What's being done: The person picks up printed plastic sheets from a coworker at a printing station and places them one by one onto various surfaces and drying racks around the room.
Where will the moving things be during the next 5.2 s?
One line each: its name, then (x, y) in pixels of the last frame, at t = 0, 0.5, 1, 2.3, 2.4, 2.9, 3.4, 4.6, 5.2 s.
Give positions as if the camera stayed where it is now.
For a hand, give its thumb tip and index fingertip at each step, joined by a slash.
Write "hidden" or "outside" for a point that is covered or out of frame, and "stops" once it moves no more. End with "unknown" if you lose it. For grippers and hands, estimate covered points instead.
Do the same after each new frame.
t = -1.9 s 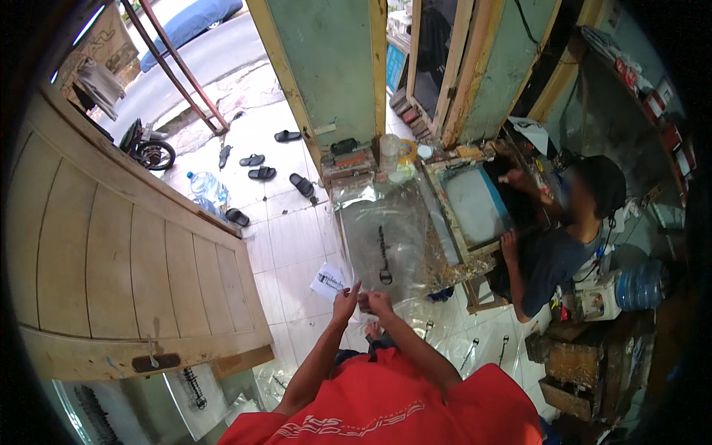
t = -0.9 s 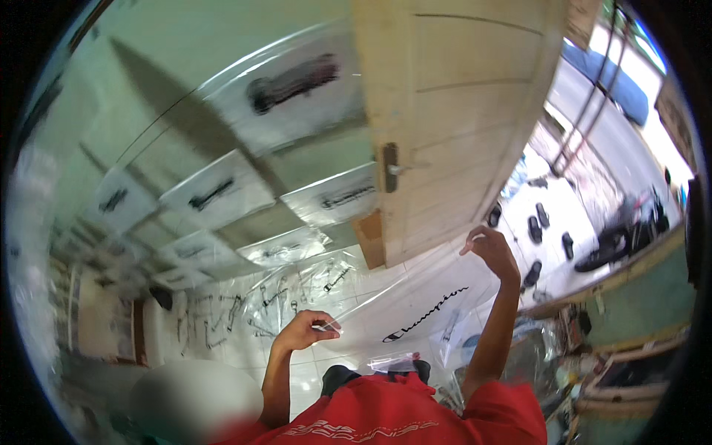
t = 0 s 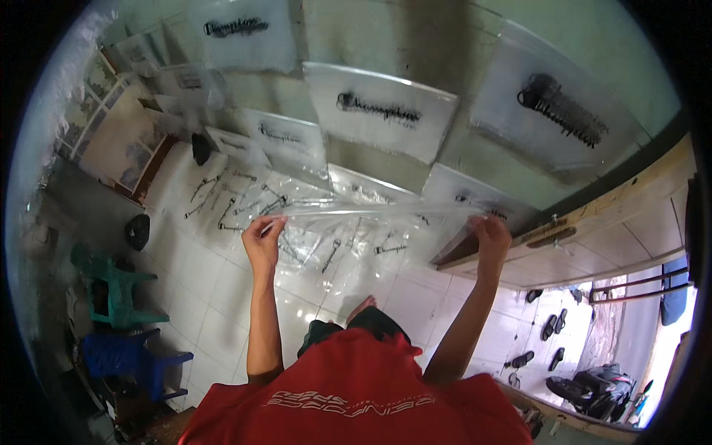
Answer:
clear plastic sheet with Champion logo: (376, 216) (386, 202) (374, 123) (383, 103) (379, 109) (379, 126) (373, 116) (382, 112) (382, 112)
left hand: (280, 220)/(276, 220) (295, 178)/(289, 152) (289, 61)/(287, 39) (328, 32)/(322, 30) (328, 37)/(321, 37) (326, 60)/(320, 61) (314, 79)/(311, 73) (343, 344)/(343, 341) (378, 395)/(379, 387)
right hand: (478, 224)/(478, 222) (476, 217)/(472, 217) (491, 99)/(481, 104) (473, 64)/(468, 70) (467, 71)/(466, 77) (462, 90)/(467, 93) (442, 107)/(453, 99) (355, 384)/(348, 385) (415, 422)/(412, 422)

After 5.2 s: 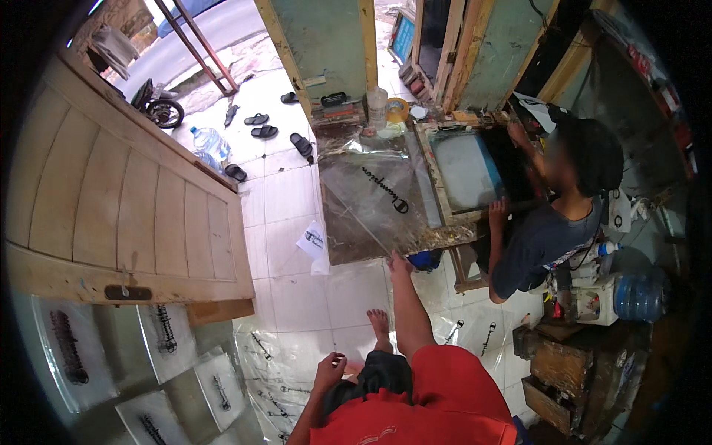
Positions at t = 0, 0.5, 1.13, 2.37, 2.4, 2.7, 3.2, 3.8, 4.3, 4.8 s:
clear plastic sheet with Champion logo: (384, 191) (373, 228) (272, 404) outside outside outside outside hidden hidden hidden
left hand: (346, 357)/(342, 355) (344, 266)/(348, 274) (266, 432)/(270, 424) outside outside outside outside outside unknown
right hand: (395, 253)/(396, 257) (361, 278)/(361, 281) (244, 313)/(225, 280) outside outside outside outside outside unknown

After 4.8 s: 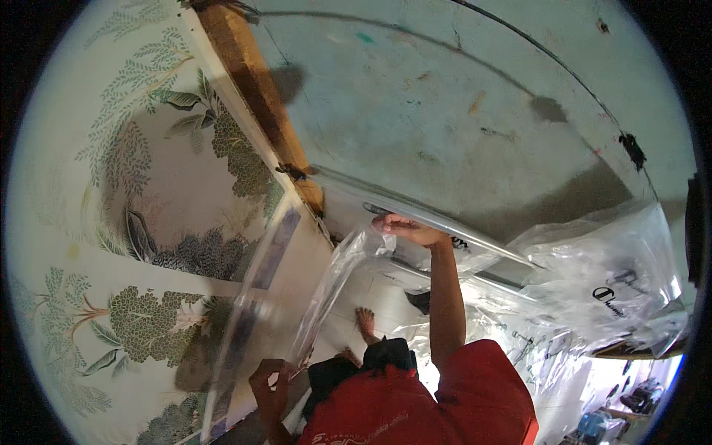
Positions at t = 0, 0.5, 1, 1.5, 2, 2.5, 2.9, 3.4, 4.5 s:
clear plastic sheet with Champion logo: (332, 287) (343, 298) (384, 330) (401, 340) (400, 304) (409, 257) (406, 242) (399, 262) (387, 271)
left hand: (284, 368)/(286, 367) (256, 377)/(259, 371) (239, 317)/(218, 300) (299, 276)/(300, 261) (239, 211)/(237, 172) (241, 165)/(239, 135) (277, 137)/(280, 112) (306, 160)/(318, 133) (325, 173)/(320, 171)
right hand: (383, 229)/(380, 231) (425, 287)/(421, 282) (532, 314)/(548, 279) (547, 288)/(545, 263) (581, 274)/(600, 229) (584, 230)/(607, 193) (570, 235)/(589, 201) (541, 263)/(548, 242) (515, 248)/(518, 251)

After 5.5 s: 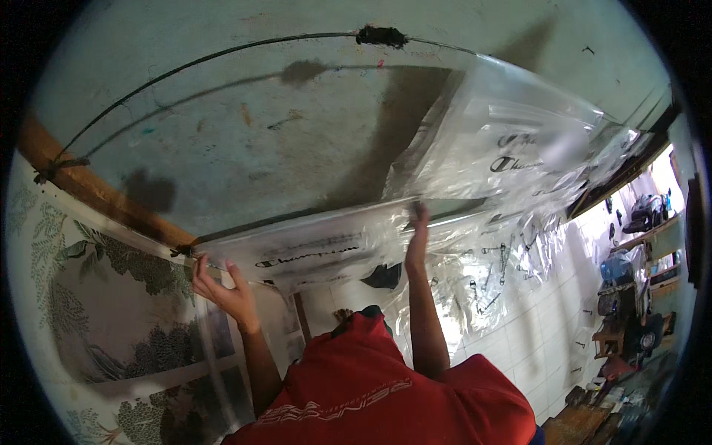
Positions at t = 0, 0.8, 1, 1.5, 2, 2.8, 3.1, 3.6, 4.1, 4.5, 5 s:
clear plastic sheet with Champion logo: (308, 255) (309, 254) (324, 246) stops
left hand: (225, 261)/(206, 254) (323, 224)/(313, 214) (326, 238)/(309, 216) (391, 401)/(388, 399) (492, 360)/(488, 363) (581, 314)/(577, 314) (617, 296)/(616, 300) (626, 279)/(625, 282) (619, 283)/(619, 286) (630, 271)/(629, 273) (640, 263)/(639, 265)
right hand: (409, 224)/(418, 211) (418, 285)/(440, 264) (457, 358)/(470, 350) (437, 435)/(430, 436) (534, 405)/(524, 404) (579, 384)/(572, 386) (602, 361)/(596, 362) (613, 336)/(607, 337) (624, 319)/(618, 321) (625, 321)/(622, 323) (634, 260)/(632, 254)

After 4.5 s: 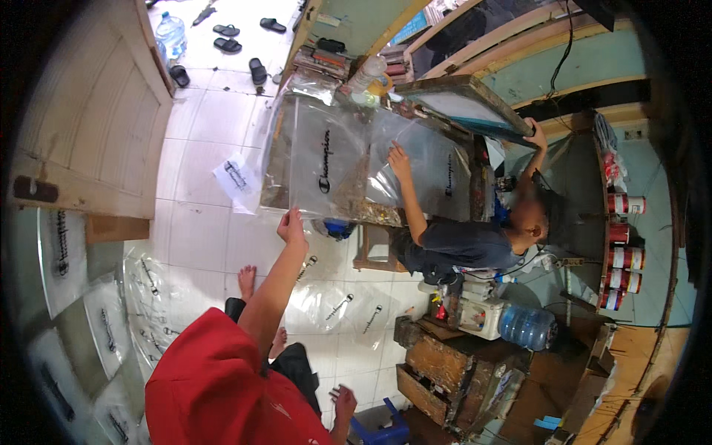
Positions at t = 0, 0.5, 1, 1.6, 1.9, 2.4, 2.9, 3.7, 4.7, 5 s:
clear plastic sheet with Champion logo: (325, 161) (257, 357) outside outside outside outside outside hidden hidden hidden
left hand: (293, 210)/(294, 211) (227, 407)/(231, 405) outside outside outside outside outside outside unknown
right hand: (342, 385)/(339, 383) (242, 268)/(232, 243) (197, 416)/(191, 410) outside outside outside unknown

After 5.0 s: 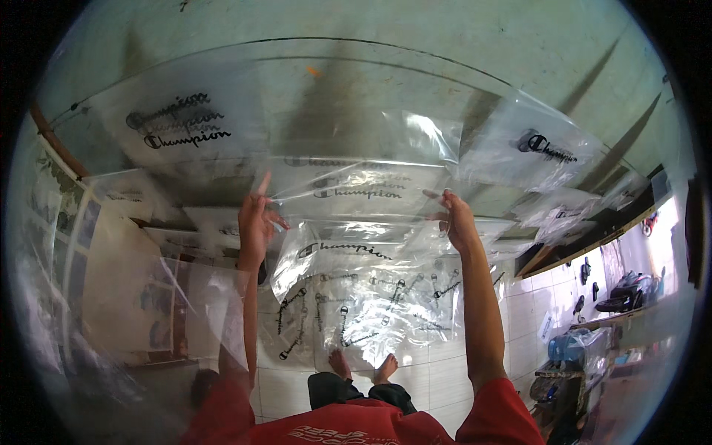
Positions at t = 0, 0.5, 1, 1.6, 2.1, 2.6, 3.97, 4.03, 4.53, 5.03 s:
clear plastic sheet with Champion logo: (347, 245) (349, 239) (354, 211) (360, 191) (364, 159) (366, 164) (358, 209) (358, 209) (356, 206) (352, 206)
left hand: (257, 198)/(266, 201) (249, 188)/(261, 191) (228, 156)/(241, 147) (248, 101)/(262, 101) (243, 100)/(258, 103) (260, 100)/(273, 101) (273, 140)/(276, 146) (276, 141)/(277, 145) (279, 152)/(274, 148) (284, 153)/(280, 155)
right hand: (447, 190)/(435, 193) (457, 173)/(445, 182) (486, 145)/(475, 155) (487, 100)/(476, 110) (492, 88)/(475, 95) (478, 92)/(465, 100) (449, 155)/(447, 146) (447, 152)/(446, 145) (433, 153)/(437, 152) (399, 163)/(406, 162)

